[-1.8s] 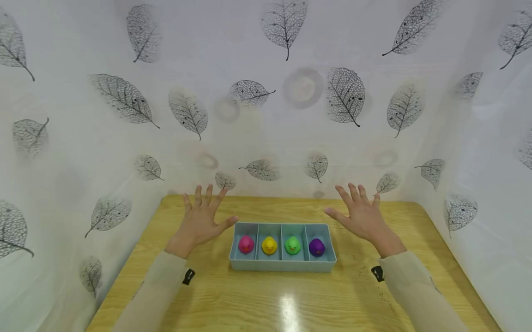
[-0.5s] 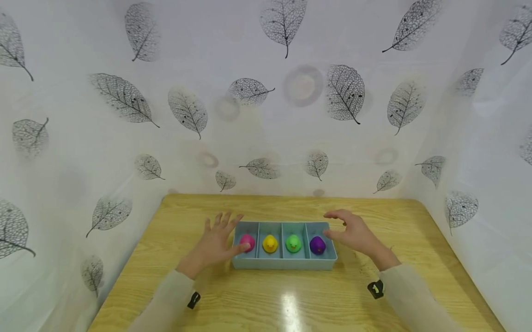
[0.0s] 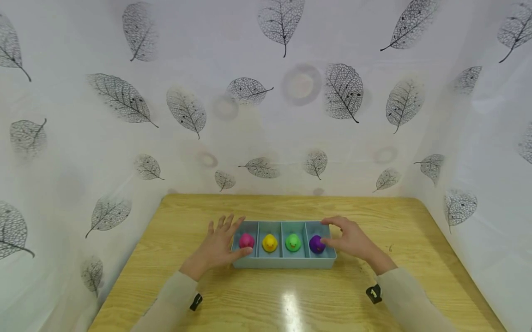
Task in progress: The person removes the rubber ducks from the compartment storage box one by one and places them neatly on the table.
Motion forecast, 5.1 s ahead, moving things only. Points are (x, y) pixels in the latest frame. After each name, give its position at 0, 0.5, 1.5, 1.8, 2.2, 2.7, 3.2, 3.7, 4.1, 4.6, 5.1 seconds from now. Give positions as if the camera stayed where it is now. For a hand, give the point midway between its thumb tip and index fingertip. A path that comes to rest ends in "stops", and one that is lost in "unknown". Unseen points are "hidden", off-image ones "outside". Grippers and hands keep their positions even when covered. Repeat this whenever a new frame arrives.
purple rubber duck: (317, 244) (317, 244) (317, 244) (317, 244) (317, 243) (316, 242) (317, 240) (321, 230) (325, 226) (334, 223) (346, 224)
right hand: (321, 232) (318, 236) (316, 240) (316, 242) (315, 243) (313, 243) (315, 239) (320, 232) (324, 228) (333, 225) (343, 225)

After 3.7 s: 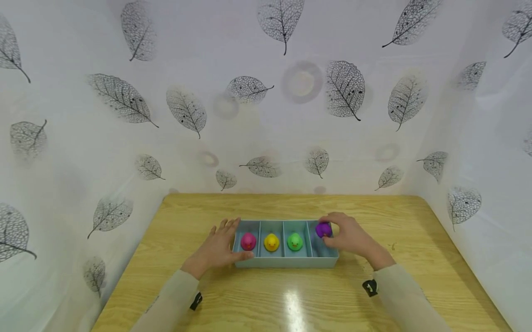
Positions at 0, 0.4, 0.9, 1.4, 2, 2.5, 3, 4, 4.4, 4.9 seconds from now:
purple rubber duck: (323, 230) (327, 226) (336, 222) (348, 223) (353, 225) (354, 229) (354, 232) stops
right hand: (321, 231) (325, 227) (335, 224) (345, 224) (351, 226) (351, 229) (352, 234) stops

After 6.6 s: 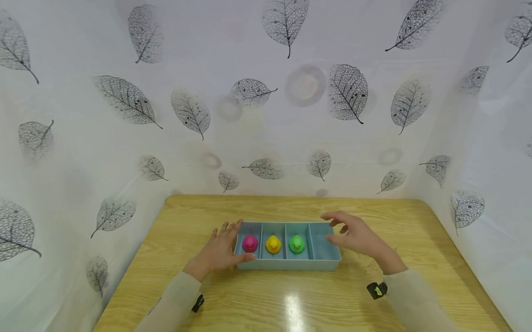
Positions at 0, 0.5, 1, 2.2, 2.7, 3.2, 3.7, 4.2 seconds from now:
right hand: (323, 228) (311, 234) (304, 239) (296, 245) stops

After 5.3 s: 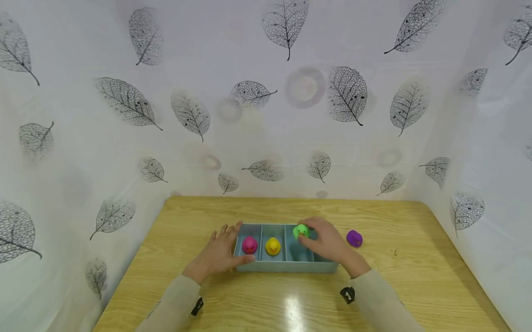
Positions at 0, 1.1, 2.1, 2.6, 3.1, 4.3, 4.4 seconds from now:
green rubber duck: (301, 231) (319, 226) (354, 224) (365, 225) (372, 227) (375, 234) (375, 235)
right hand: (298, 233) (317, 225) (352, 223) (365, 222) (371, 224) (375, 232) (375, 232)

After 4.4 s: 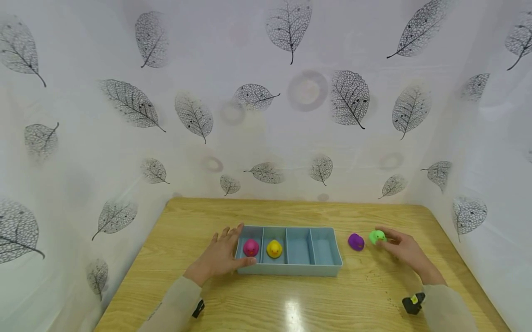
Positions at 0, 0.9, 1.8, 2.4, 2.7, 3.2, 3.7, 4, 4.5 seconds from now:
right hand: (377, 235) (371, 240) (373, 241) (373, 241) (373, 241) (372, 240) (366, 224) (352, 222) (331, 224)

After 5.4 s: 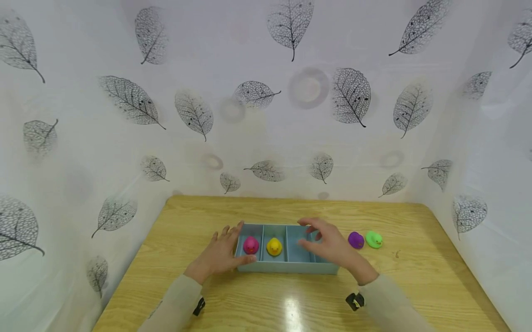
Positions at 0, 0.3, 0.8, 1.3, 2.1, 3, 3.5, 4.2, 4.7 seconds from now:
right hand: (298, 233) (292, 235) (287, 236) (282, 241) (275, 245) (272, 247) (272, 247) (272, 246) (271, 241)

